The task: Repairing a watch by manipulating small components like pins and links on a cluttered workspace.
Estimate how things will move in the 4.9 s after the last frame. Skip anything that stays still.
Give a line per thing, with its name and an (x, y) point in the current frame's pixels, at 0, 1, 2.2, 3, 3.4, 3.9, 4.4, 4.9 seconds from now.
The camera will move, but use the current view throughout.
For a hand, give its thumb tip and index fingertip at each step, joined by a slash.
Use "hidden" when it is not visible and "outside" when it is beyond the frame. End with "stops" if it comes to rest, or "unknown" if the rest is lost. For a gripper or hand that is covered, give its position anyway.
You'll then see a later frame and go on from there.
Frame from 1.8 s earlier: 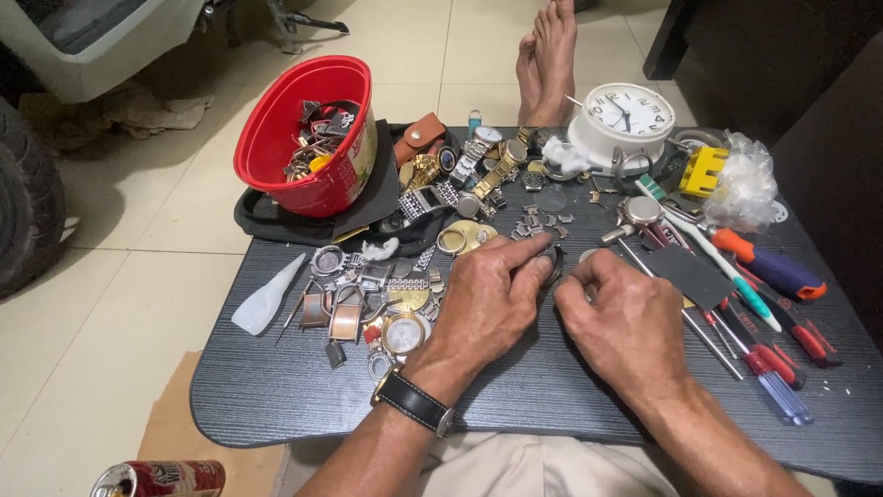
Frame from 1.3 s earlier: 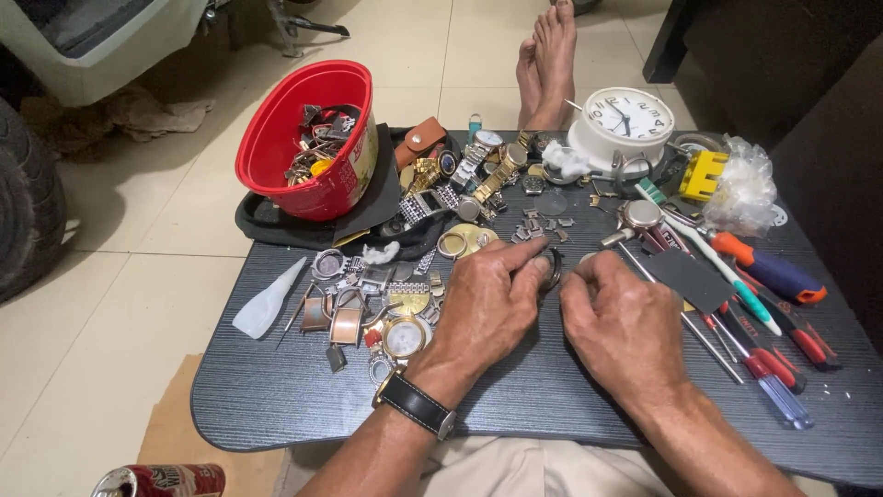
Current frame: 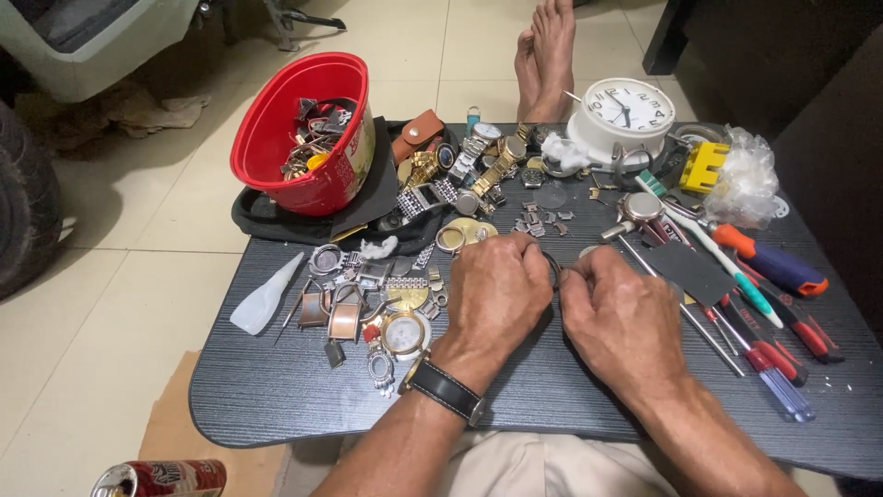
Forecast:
left hand: (531, 254)/(539, 253) (533, 256)/(542, 257) (533, 255)/(542, 259) (537, 257)/(539, 263) (532, 255)/(542, 256) (523, 246)/(521, 223) (527, 254)/(543, 244) (535, 256)/(539, 251)

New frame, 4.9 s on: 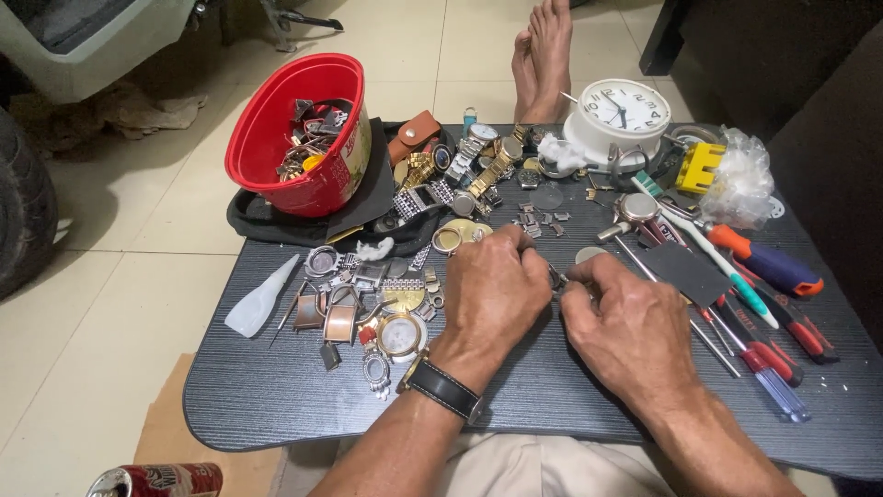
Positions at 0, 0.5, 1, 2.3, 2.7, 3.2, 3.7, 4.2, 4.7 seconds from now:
right hand: (574, 291)/(569, 281) (576, 285)/(569, 280) (571, 280)/(566, 279) (572, 275)/(563, 271) (569, 277)/(563, 275) (574, 278)/(566, 275) (571, 275)/(564, 275) (577, 271)/(567, 270) (560, 267)/(556, 265)

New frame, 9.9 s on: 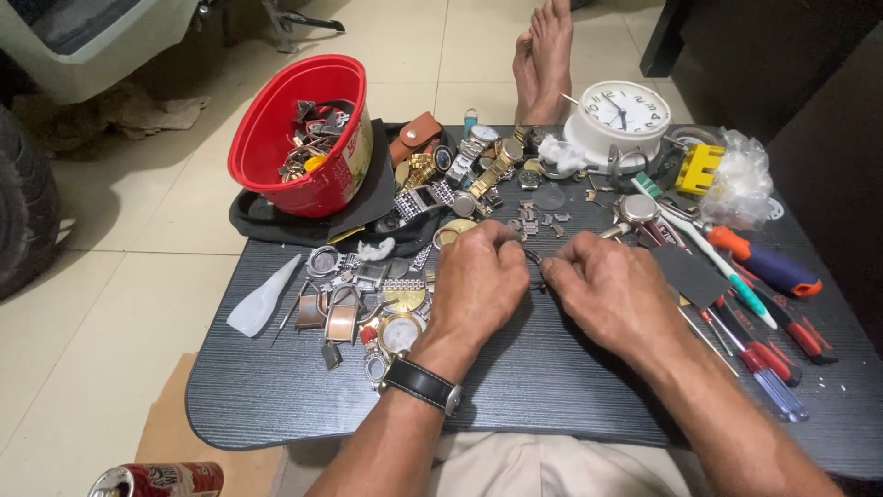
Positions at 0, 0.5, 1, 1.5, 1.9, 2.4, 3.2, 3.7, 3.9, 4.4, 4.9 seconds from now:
black round watch case: (533, 268) (534, 278) (535, 280) (534, 280) (536, 282) (537, 285) (539, 279) stops
left hand: (512, 252)/(523, 246) (513, 261)/(523, 261) (512, 261)/(522, 261) (513, 261)/(520, 261) (516, 262)/(525, 262) (518, 264)/(525, 267) (514, 257)/(523, 255) (525, 256)/(527, 253) (515, 257)/(520, 259) (515, 260)/(519, 265) (520, 260)/(523, 265)

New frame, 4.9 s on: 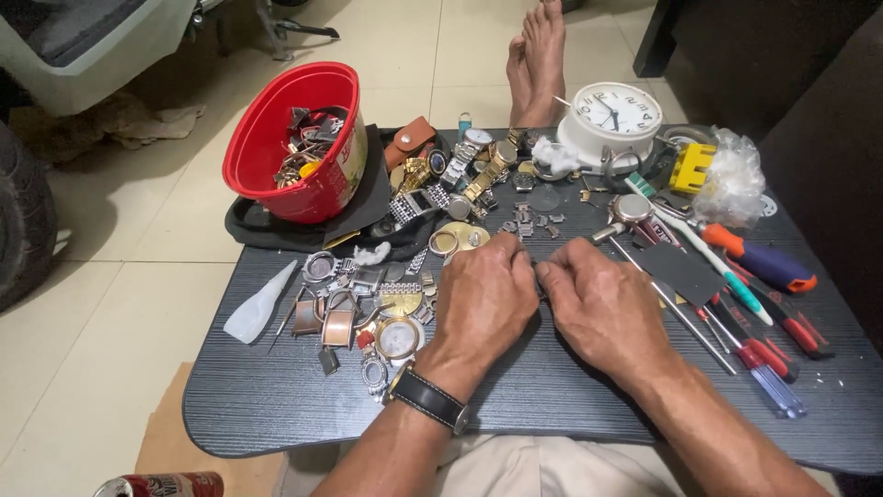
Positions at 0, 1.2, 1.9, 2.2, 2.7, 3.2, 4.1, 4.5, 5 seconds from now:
black round watch case: (537, 277) (538, 276) (535, 275) (539, 274) (546, 272) (538, 267) (525, 253) stops
white and teal toothbrush: (702, 248) (702, 248) (702, 248) (702, 248) (702, 248) (702, 248) (702, 248) (702, 248) (640, 197)
left hand: (521, 260)/(524, 265) (517, 261)/(524, 260) (514, 262)/(521, 262) (509, 253)/(521, 254) (522, 255)/(527, 254) (514, 254)/(522, 250) (515, 269)/(518, 218) (521, 274)/(529, 220) (521, 272)/(526, 223)
right hand: (547, 273)/(550, 276) (554, 269)/(557, 278) (545, 270)/(549, 279) (560, 273)/(564, 279) (558, 269)/(564, 276) (559, 275)/(562, 280) (562, 268)/(562, 264) (562, 269)/(556, 266) (609, 261)/(665, 216)

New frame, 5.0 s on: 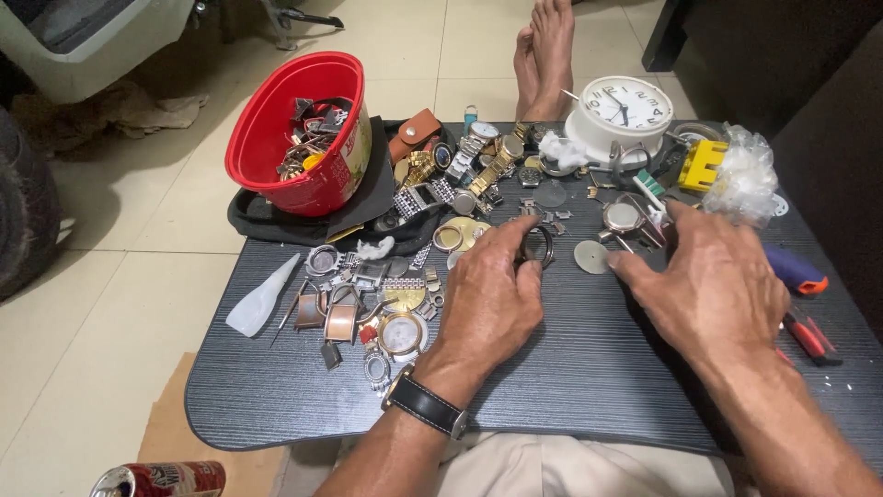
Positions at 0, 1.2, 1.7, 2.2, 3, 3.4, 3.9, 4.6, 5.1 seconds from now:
white and teal toothbrush: (651, 193) (661, 215) (687, 226) (661, 204) stops
long thin metal rod: (624, 244) (725, 325) hidden hidden hidden hidden hidden hidden hidden
silver round watch case: (622, 215) (622, 215) (622, 215) (622, 215) (593, 227) (584, 220) hidden hidden hidden
right hand: (617, 259)/(675, 213) (697, 250)/(707, 219) (716, 233)/(754, 199) (629, 290)/(652, 242) (580, 269)/(610, 227) (584, 234)/(589, 196) (593, 232)/(596, 198) (594, 214)/(584, 170) (574, 212)/(574, 172)

